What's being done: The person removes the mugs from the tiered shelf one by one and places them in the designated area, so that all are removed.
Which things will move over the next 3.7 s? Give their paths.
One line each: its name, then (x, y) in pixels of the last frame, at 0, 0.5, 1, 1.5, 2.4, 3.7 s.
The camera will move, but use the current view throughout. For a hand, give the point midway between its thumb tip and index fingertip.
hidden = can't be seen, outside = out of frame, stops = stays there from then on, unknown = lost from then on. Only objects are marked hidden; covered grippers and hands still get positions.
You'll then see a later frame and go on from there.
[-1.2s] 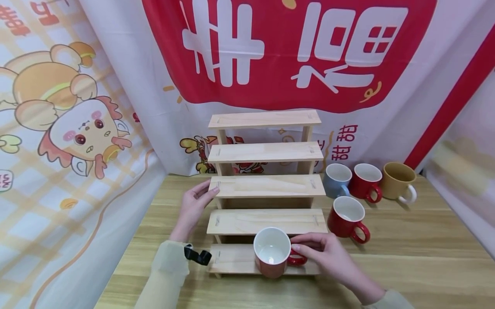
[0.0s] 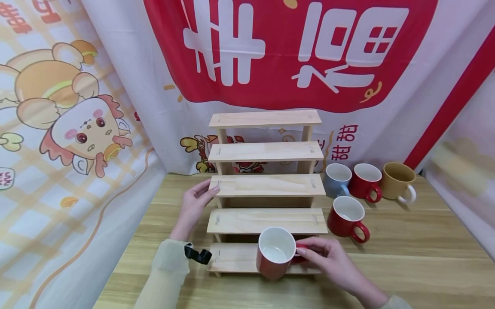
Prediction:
red mug with white interior: (276, 253) (277, 252) (281, 251) (313, 234) (392, 178) (383, 213)
right hand: (291, 248) (293, 248) (299, 248) (336, 233) (415, 186) (394, 221)

